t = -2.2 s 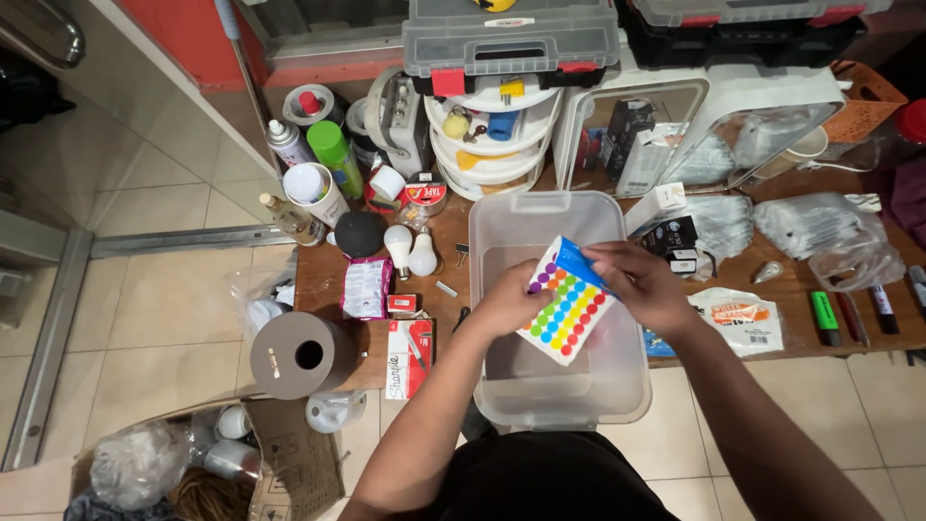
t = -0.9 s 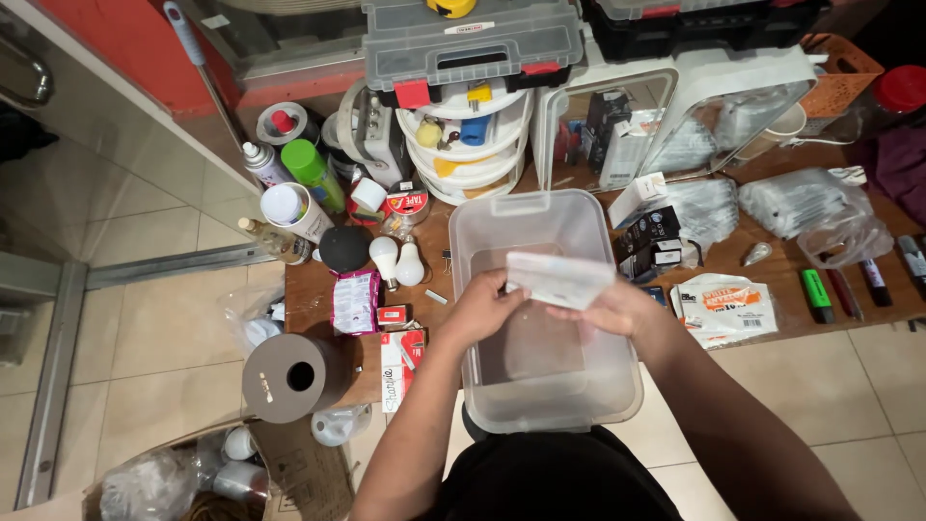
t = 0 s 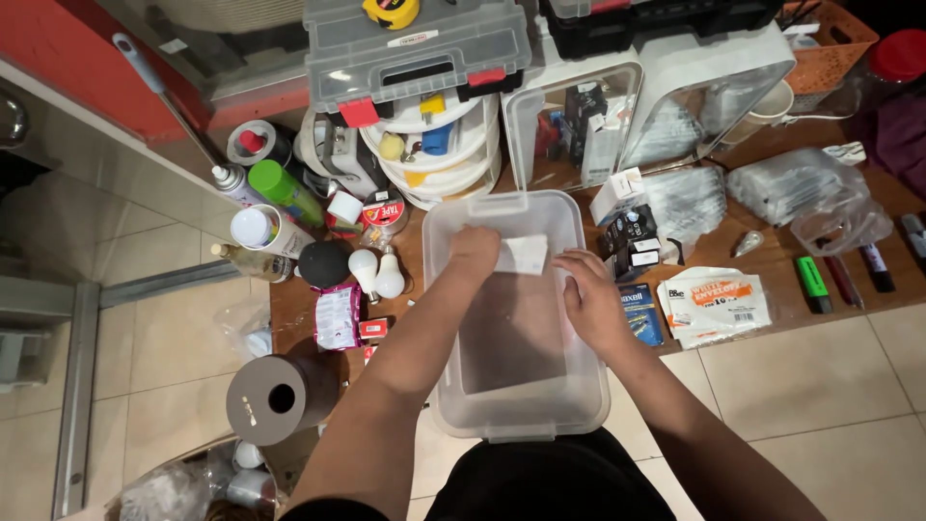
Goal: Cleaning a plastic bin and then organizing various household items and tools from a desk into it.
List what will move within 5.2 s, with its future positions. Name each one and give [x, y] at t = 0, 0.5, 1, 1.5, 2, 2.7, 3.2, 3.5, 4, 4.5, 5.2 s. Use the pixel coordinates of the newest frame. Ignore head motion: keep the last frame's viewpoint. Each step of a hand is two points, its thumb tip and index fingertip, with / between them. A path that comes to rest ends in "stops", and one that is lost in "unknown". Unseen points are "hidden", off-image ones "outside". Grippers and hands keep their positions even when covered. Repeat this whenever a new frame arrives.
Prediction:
pack of colored dot stickers: [518, 255] [514, 236] [510, 235] [507, 241] [498, 251] [507, 242] [504, 245] [503, 245] [488, 242] stops
pair of slim black boxes with white ends: [639, 256] [639, 256] [639, 256] [639, 256] [639, 256] [643, 253] [674, 267] [622, 232] [528, 235] [548, 242] [539, 240]
left hand: [486, 244]/[490, 245] [488, 241]/[482, 232] [496, 240]/[475, 238] [501, 244]/[470, 239] [501, 246]/[475, 237] [498, 238]/[477, 236] [496, 239]/[474, 240] [499, 242]/[475, 243] [510, 258]/[496, 252] [540, 269]/[528, 252] [539, 264]/[522, 242]
right hand: [571, 282]/[556, 260] [578, 285]/[579, 234] [574, 285]/[572, 236] [566, 289]/[566, 239] [538, 283]/[534, 253] [622, 272]/[665, 230] [662, 279]/[696, 242] [608, 259]/[638, 203] [521, 253]/[535, 221] [567, 294]/[588, 246] [569, 289]/[591, 248]

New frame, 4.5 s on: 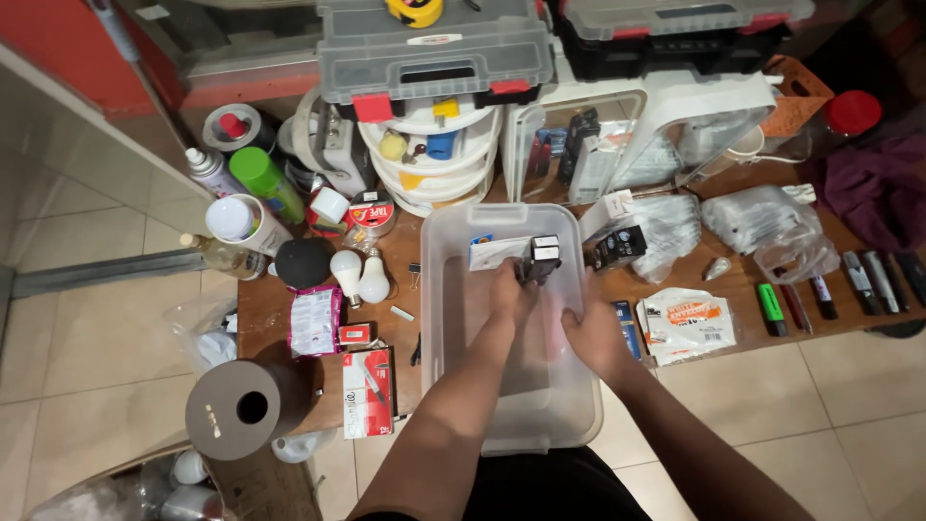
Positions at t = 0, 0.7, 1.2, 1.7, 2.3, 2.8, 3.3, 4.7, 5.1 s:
black printed box: [618, 246] [618, 246] [623, 243] [586, 303] [499, 262] [506, 257] [504, 258] hidden [509, 256]
small white box: [606, 213] [606, 213] [606, 213] [606, 213] [606, 213] [606, 213] [615, 213] [474, 264] [480, 261]
left hand: [534, 283]/[522, 265] [534, 278]/[518, 255] [531, 286]/[510, 263] [573, 351]/[557, 282] [498, 281]/[481, 259] [512, 270]/[494, 258] [525, 295]/[497, 279] [473, 286]/[460, 272] [499, 280]/[457, 267]
right hand: [567, 310]/[590, 263] [569, 304]/[590, 265] [618, 254]/[654, 223] [611, 321]/[603, 258] [569, 305]/[578, 255] [569, 311]/[581, 256] [624, 236]/[637, 203] [482, 286]/[469, 250] [546, 292]/[562, 250]

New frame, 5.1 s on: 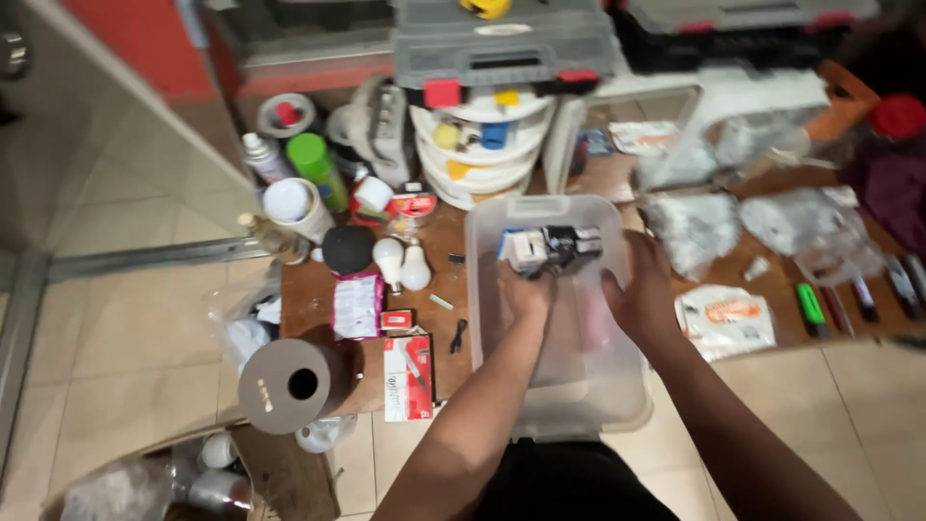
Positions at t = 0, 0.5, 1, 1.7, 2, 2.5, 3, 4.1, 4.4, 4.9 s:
blue Maxell battery pack: [659, 329] [659, 329] [659, 329] [675, 325] [681, 322] [703, 301] [712, 309] [500, 265] stops
left hand: [545, 270]/[503, 256] [530, 270]/[502, 253] [543, 289]/[517, 269] [627, 358]/[614, 343] [636, 358]/[623, 343] [665, 347]/[650, 332] [708, 347]/[693, 325] [507, 367]/[490, 342] [508, 369]/[491, 341] [470, 361]/[452, 345]
right hand: [603, 278]/[621, 237] [618, 321]/[631, 280] [666, 316]/[657, 301] [687, 342]/[683, 329] [692, 339]/[688, 324] [714, 324]/[710, 307] [727, 337]/[732, 306] [490, 285]/[501, 282] [491, 281]/[495, 279] [505, 311]/[495, 312]

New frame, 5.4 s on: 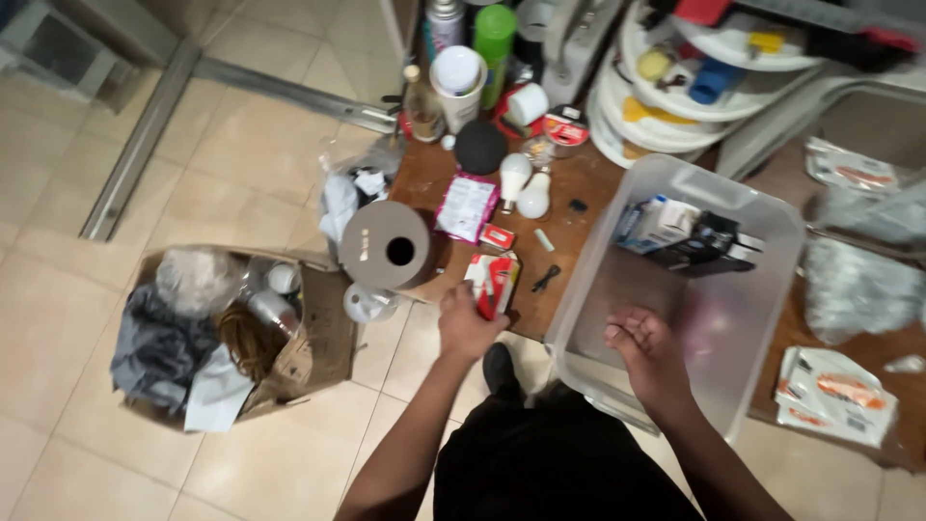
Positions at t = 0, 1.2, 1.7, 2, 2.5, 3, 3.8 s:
red and white Sharpie box: [492, 282] [721, 278] [728, 291] [706, 286] [712, 291] stops
left hand: [505, 320]/[472, 283] [701, 308]/[700, 289] [721, 311]/[730, 288] [696, 312]/[701, 283] [724, 349]/[703, 369] [551, 319]/[539, 304] [482, 206]/[465, 201]
right hand: [613, 332]/[615, 314] [755, 338]/[791, 293] [751, 345]/[756, 303] [760, 342]/[755, 305] [790, 373]/[784, 381] [736, 345]/[719, 352] [637, 363]/[633, 355]

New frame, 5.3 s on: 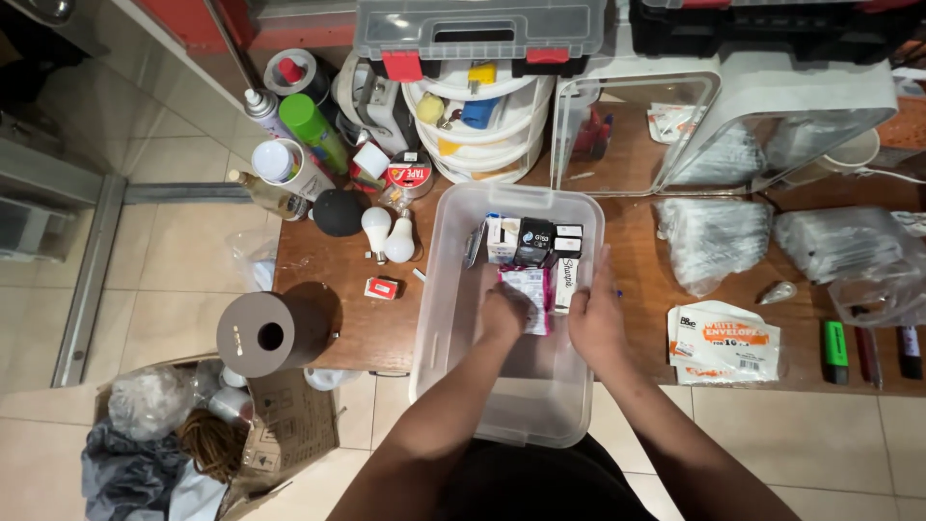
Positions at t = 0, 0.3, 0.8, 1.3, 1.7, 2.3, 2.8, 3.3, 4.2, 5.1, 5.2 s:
pink and white packet: [525, 298] [525, 298] [506, 296] stops
small red box: [382, 288] [382, 288] [382, 288] [391, 285] [362, 278] [449, 386] [468, 296] [479, 268] hidden hidden hidden
left hand: [522, 296]/[504, 285] [529, 301]/[509, 286] [385, 290]/[381, 294] [381, 287]/[388, 276] [357, 294]/[366, 271] [437, 383]/[451, 370] [423, 308]/[422, 263] [415, 312]/[408, 262] [459, 278]/[455, 261] [456, 274]/[457, 261] [460, 268]/[464, 255]
right hand: [583, 290]/[610, 245] [580, 292]/[604, 247] [507, 291]/[515, 257] [349, 308]/[342, 287] [373, 305]/[376, 283] [462, 377]/[453, 360] [472, 300]/[468, 297] [471, 271]/[470, 270] [471, 272]/[464, 257] [483, 267]/[476, 256] [483, 271]/[474, 252]

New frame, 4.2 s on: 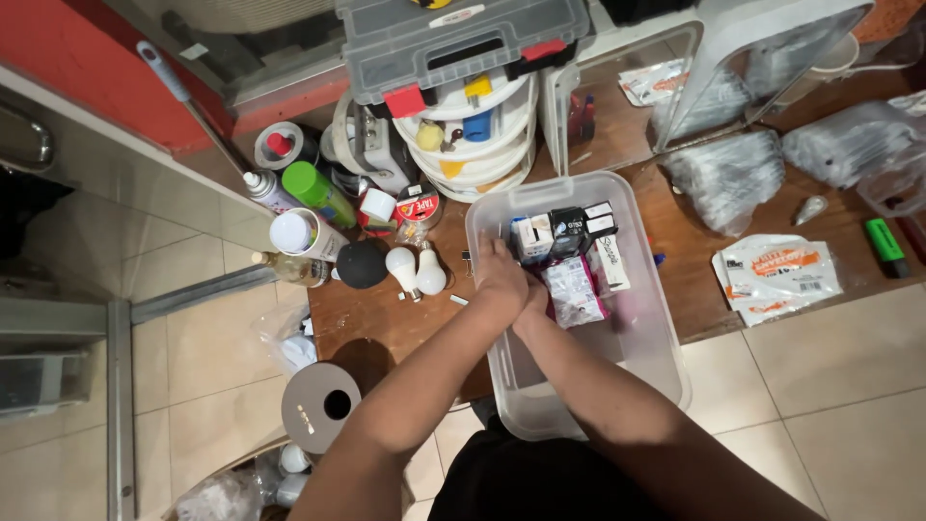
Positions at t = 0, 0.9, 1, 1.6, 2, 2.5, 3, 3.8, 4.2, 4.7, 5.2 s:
white light bulb: [430, 272] [430, 272] [430, 272] [430, 272] [430, 272] [430, 272] [413, 253] [533, 323] [513, 304] stops
white light bulb: [402, 269] [402, 269] [402, 269] [402, 269] [402, 269] [402, 269] [381, 248] [426, 312] [476, 357] [571, 317] [537, 291]
left hand: [520, 279]/[507, 265] [519, 274]/[513, 263] [521, 267]/[519, 254] [419, 361]/[418, 347] [453, 369]/[453, 353] [433, 266]/[404, 263] [426, 265]/[404, 263] [433, 358]/[434, 352] [488, 403]/[470, 396] [545, 363]/[536, 336] [464, 387]/[459, 376]
right hand: [515, 275]/[502, 263] [524, 267]/[513, 259] [528, 270]/[512, 254] [520, 287]/[520, 274] [517, 270]/[517, 265] [435, 318]/[432, 299] [417, 333]/[423, 313] [518, 316]/[532, 313] [528, 314]/[530, 305] [576, 344]/[572, 311] [536, 304]/[542, 275]

